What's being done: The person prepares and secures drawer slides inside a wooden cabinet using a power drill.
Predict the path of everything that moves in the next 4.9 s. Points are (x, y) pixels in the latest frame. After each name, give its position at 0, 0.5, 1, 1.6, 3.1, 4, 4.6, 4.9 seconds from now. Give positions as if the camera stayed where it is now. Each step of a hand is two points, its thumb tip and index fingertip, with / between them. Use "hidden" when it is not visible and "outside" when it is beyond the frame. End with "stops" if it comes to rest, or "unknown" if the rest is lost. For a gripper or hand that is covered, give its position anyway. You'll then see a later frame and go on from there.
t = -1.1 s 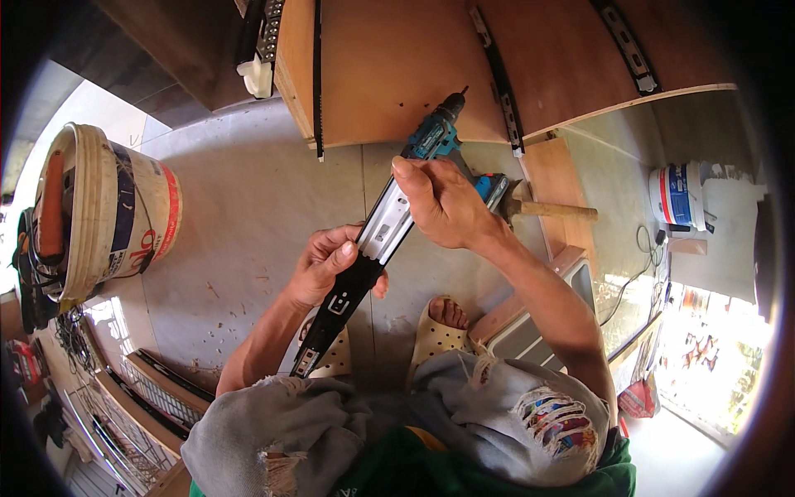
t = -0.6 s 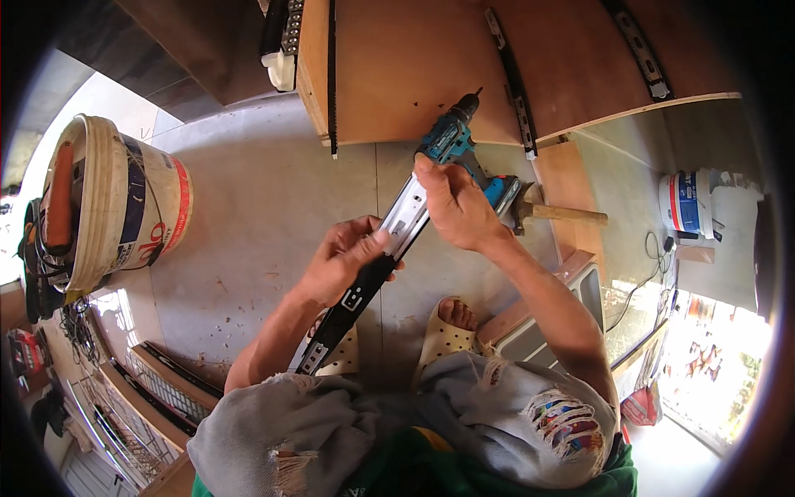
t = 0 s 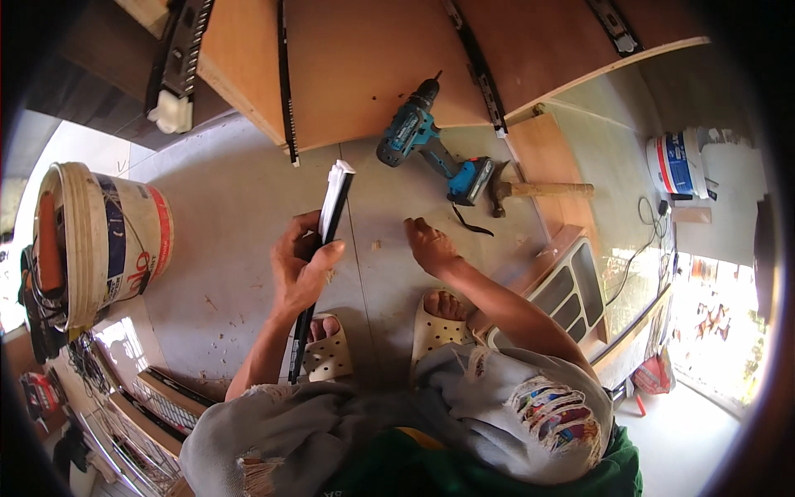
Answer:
black metal drawer slide: (317, 263) (331, 258) (296, 253) (301, 260) (305, 260) (370, 273) stops
blue cordless drill: (420, 134) (431, 128) (455, 226) (388, 307) (434, 302) (522, 307) (484, 342) (454, 361)
left hand: (345, 240)/(335, 220) (300, 230)/(358, 216) (281, 222)/(318, 191) (331, 263)/(334, 209) (308, 220)/(319, 214) (415, 297)/(380, 293) (416, 315)/(386, 301) (411, 311)/(385, 295)
right hand: (424, 239)/(416, 226) (428, 159)/(449, 110) (441, 255)/(443, 214) (409, 326)/(399, 261) (446, 286)/(441, 296) (540, 343)/(531, 304) (517, 346)/(515, 318) (516, 324)/(499, 297)

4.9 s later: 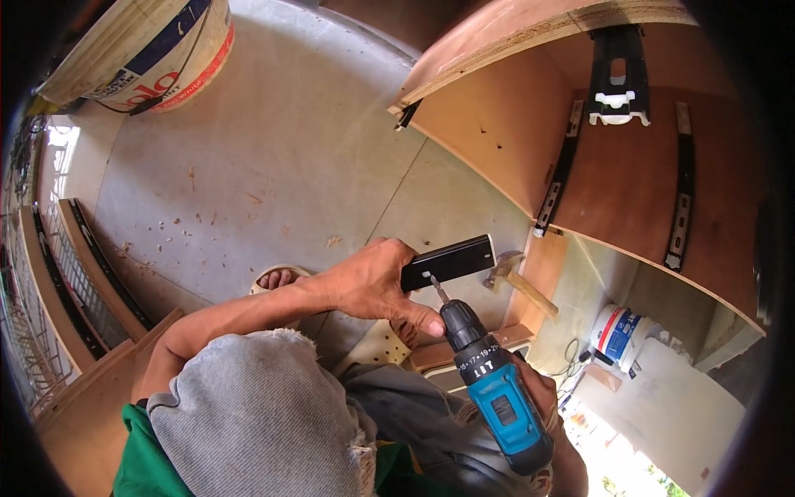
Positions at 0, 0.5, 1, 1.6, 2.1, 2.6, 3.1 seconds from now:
black metal drawer slide: (406, 276) (403, 275) (402, 268) (395, 264) (353, 255) (357, 245) (362, 248)
blue cordless drill: (498, 395) (494, 396) (484, 386) (476, 379) (457, 344) (450, 334) (448, 337)
left hand: (444, 334)/(401, 299) (442, 335)/(403, 295) (438, 325)/(404, 283) (432, 312)/(425, 251) (415, 282)/(406, 234) (412, 271)/(406, 225) (409, 274)/(406, 226)
right hand: (504, 380)/(494, 354) (503, 381)/(497, 346) (485, 392)/(496, 333) (476, 394)/(491, 324) (448, 364)/(461, 305) (442, 354)/(458, 296) (432, 359)/(453, 300)

